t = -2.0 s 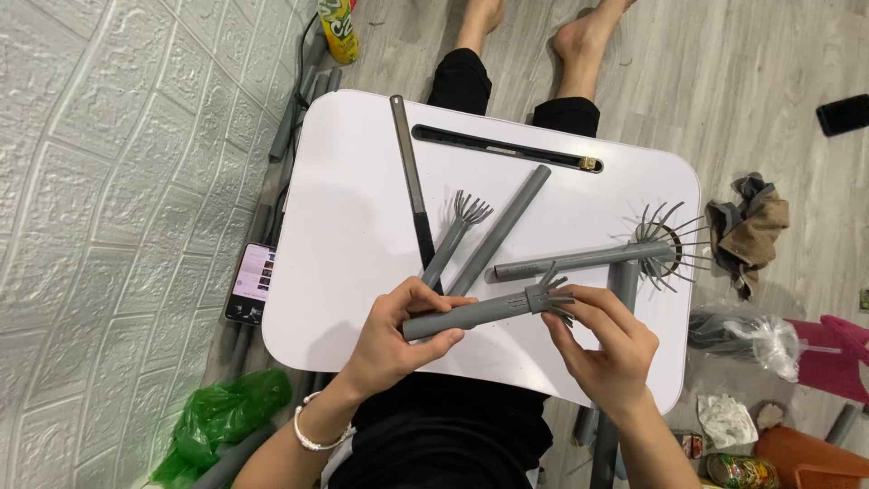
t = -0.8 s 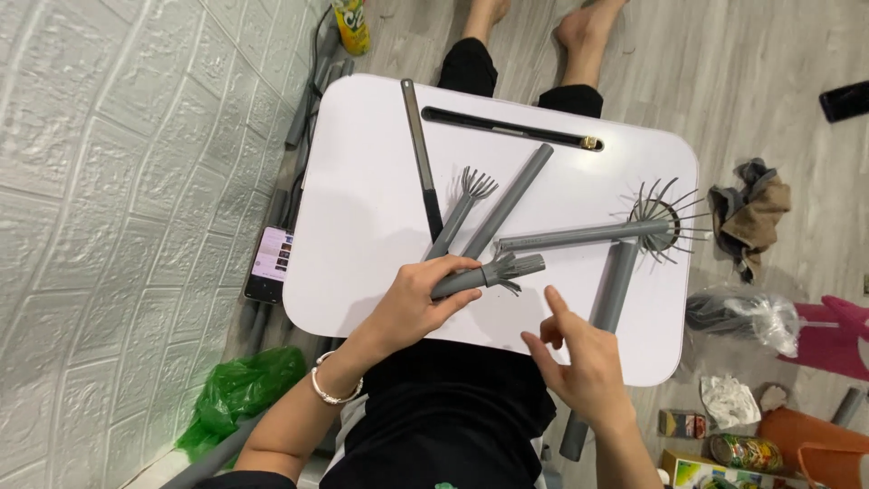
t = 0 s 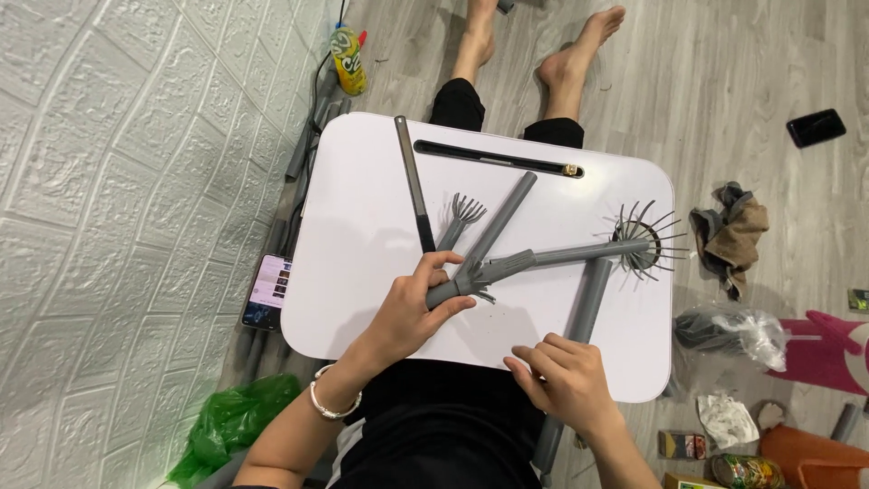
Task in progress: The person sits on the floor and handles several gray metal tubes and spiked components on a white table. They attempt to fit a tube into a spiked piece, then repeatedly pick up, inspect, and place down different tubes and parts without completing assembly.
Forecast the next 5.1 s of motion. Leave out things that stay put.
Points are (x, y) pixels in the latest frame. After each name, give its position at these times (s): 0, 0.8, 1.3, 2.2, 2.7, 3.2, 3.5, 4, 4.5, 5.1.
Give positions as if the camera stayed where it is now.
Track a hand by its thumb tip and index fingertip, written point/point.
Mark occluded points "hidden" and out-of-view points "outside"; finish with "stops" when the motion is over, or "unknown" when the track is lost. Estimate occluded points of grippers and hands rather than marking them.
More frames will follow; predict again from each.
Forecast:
short gray pipe with slit end: (478, 277) (481, 281) (481, 281) (481, 282) (479, 279) (479, 279) (477, 278) (479, 279) (495, 297) (485, 305)
small spiked gray pipe ring: (471, 278) (474, 284) (475, 284) (472, 285) (467, 282) (467, 283) (468, 282) (466, 283) (485, 304) (566, 299)
left hand: (472, 301)/(462, 258) (475, 302)/(463, 274) (476, 304)/(465, 260) (474, 302)/(461, 265) (470, 299)/(457, 262) (471, 300)/(458, 261) (469, 298)/(457, 259) (470, 300)/(456, 260) (481, 317)/(478, 275) (468, 322)/(484, 293)
right hand: (510, 355)/(515, 357) (496, 346)/(531, 302) (498, 352)/(516, 303) (490, 364)/(530, 297) (495, 364)/(525, 382) (493, 358)/(494, 324) (491, 364)/(502, 369) (489, 365)/(533, 303) (494, 337)/(515, 280) (567, 319)/(589, 299)

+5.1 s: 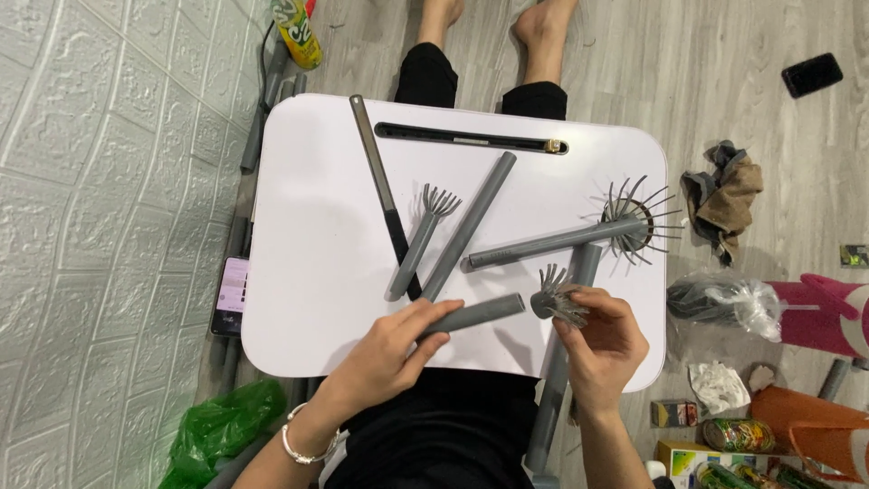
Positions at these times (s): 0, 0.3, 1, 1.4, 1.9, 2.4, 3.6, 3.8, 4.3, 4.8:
short gray pipe with slit end: (466, 316) (419, 284) (354, 262) (344, 278) (347, 311) (386, 255) (592, 151) (648, 111) (674, 157) (617, 131)
small spiked gray pipe ring: (554, 300) (539, 271) (550, 208) stops
long plain gray pipe: (468, 227) (468, 227) (468, 227) (468, 227) (484, 276) (504, 278) (513, 282) (523, 269) (530, 277) (527, 276)
left hand: (448, 337)/(463, 303) (409, 306)/(418, 275) (352, 280)/(343, 258) (343, 295)/(334, 274) (347, 331)/(317, 304) (411, 288)/(355, 234) (658, 148)/(654, 40) (573, 272)/(581, 212) (574, 310)/(588, 260) (569, 286)/(575, 241)
right hand: (556, 323)/(579, 300) (544, 288)/(552, 271) (570, 235)/(578, 211) (438, 293)/(415, 293) (488, 273)/(480, 236) (486, 281)/(477, 246) (560, 271)/(533, 236) (577, 254)/(549, 207) (594, 270)/(586, 233) (568, 275)/(566, 240)

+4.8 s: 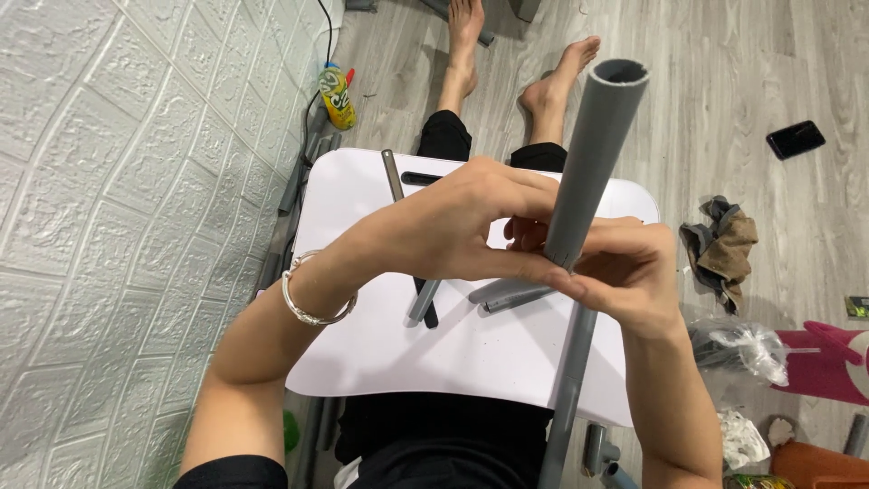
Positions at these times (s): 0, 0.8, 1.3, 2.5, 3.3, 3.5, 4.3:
short gray pipe with slit end: (588, 174) (570, 175) (583, 178) (654, 233) (649, 221) (648, 206) (621, 197)
long plain gray pipe: (520, 278) (522, 279) (518, 277) (528, 281) (527, 269) (530, 263) (523, 257)
left hand: (555, 291)/(557, 255) (541, 288)/(549, 258) (541, 283)/(547, 259) (572, 294)/(538, 305) (574, 273)/(539, 291) (573, 268)/(539, 287) (569, 258)/(526, 277)
right hand: (558, 291)/(556, 261) (561, 281)/(561, 261) (560, 285)/(564, 256) (673, 166)/(688, 238) (664, 145)/(689, 208) (660, 136)/(689, 197) (625, 122)/(620, 190)

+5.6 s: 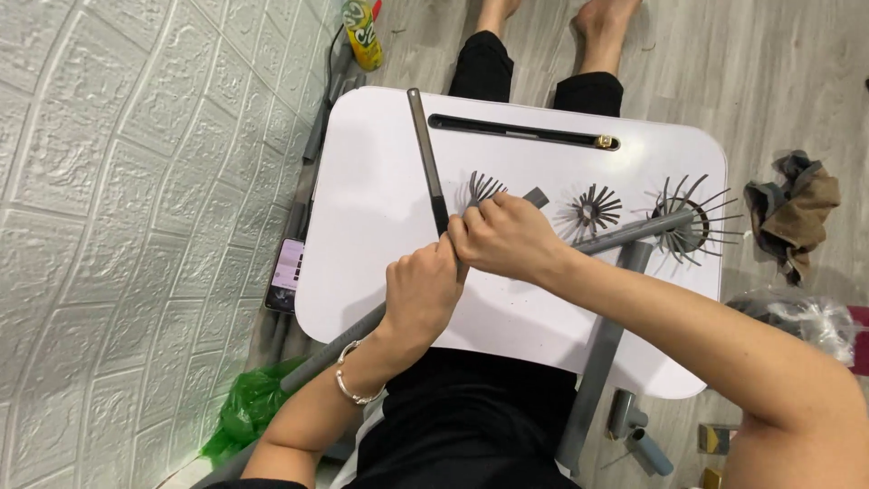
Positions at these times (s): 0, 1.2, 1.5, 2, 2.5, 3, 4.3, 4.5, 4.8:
short gray pipe with slit end: (496, 223) (662, 183) (596, 195) (565, 228) (558, 238) (583, 205) (623, 192) (657, 191) (617, 215)
long plain gray pipe: (373, 321) (360, 278) (382, 256) (409, 196) (395, 191) (395, 192) (407, 208) stops
left hand: (460, 255)/(446, 269) (455, 226)/(447, 255) (484, 218)/(465, 252) (447, 112)/(430, 174) (424, 128)/(415, 186) (425, 137)/(417, 188) (433, 157)/(427, 206) stops
right hand: (467, 218)/(477, 235) (637, 153)/(644, 190) (570, 186)/(575, 192) (542, 237)/(538, 227) (548, 227)/(544, 219) (620, 217)/(566, 242) (707, 239)/(654, 248) (653, 237)/(645, 164) (619, 218)/(599, 194)

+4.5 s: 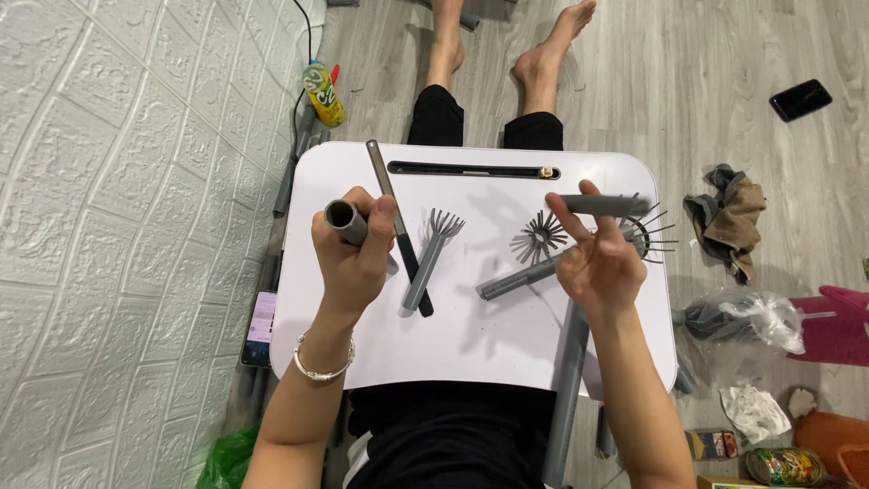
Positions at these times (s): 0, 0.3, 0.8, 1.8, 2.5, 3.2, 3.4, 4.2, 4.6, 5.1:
short gray pipe with slit end: (603, 205) (573, 230) (523, 246) (531, 226) (506, 264) (513, 229) (519, 228) (539, 235) (525, 240) (510, 257)
right hand: (605, 247)/(589, 181) (575, 232)/(555, 213) (544, 246)/(547, 223) (525, 245)/(519, 233) (527, 244)/(502, 221) (513, 257)/(521, 220) (523, 244)/(526, 218) (521, 242)/(515, 215) (534, 236)/(501, 228) (530, 250)/(524, 233)

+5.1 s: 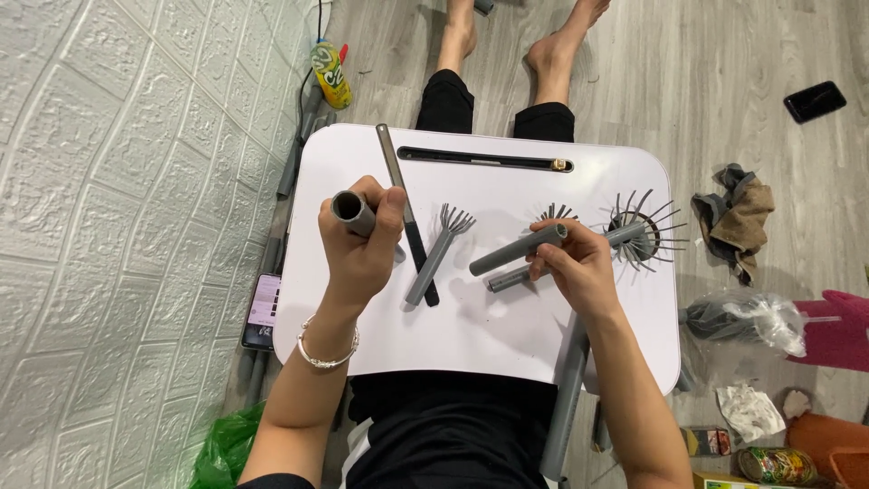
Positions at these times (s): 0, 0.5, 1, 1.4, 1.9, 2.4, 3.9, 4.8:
short gray pipe with slit end: (519, 250) (561, 262) (559, 225) (528, 244) (588, 254) (512, 228) (584, 207) (587, 271)
long plain gray pipe: (372, 232) (372, 232) (373, 232) (373, 234) (373, 235) (373, 235) (370, 232) (389, 224)
left hand: (395, 187)/(391, 232) (397, 187)/(393, 231) (398, 185)/(394, 231) (396, 188)/(393, 236) (399, 189)/(392, 234) (397, 190)/(391, 236) (395, 185)/(388, 232) (423, 197)/(402, 229)
right hand: (540, 243)/(535, 226) (524, 252)/(542, 192) (555, 225)/(536, 235) (535, 249)/(535, 228) (544, 239)/(550, 183) (538, 246)/(545, 215) (581, 220)/(595, 211) (558, 282)/(552, 254)

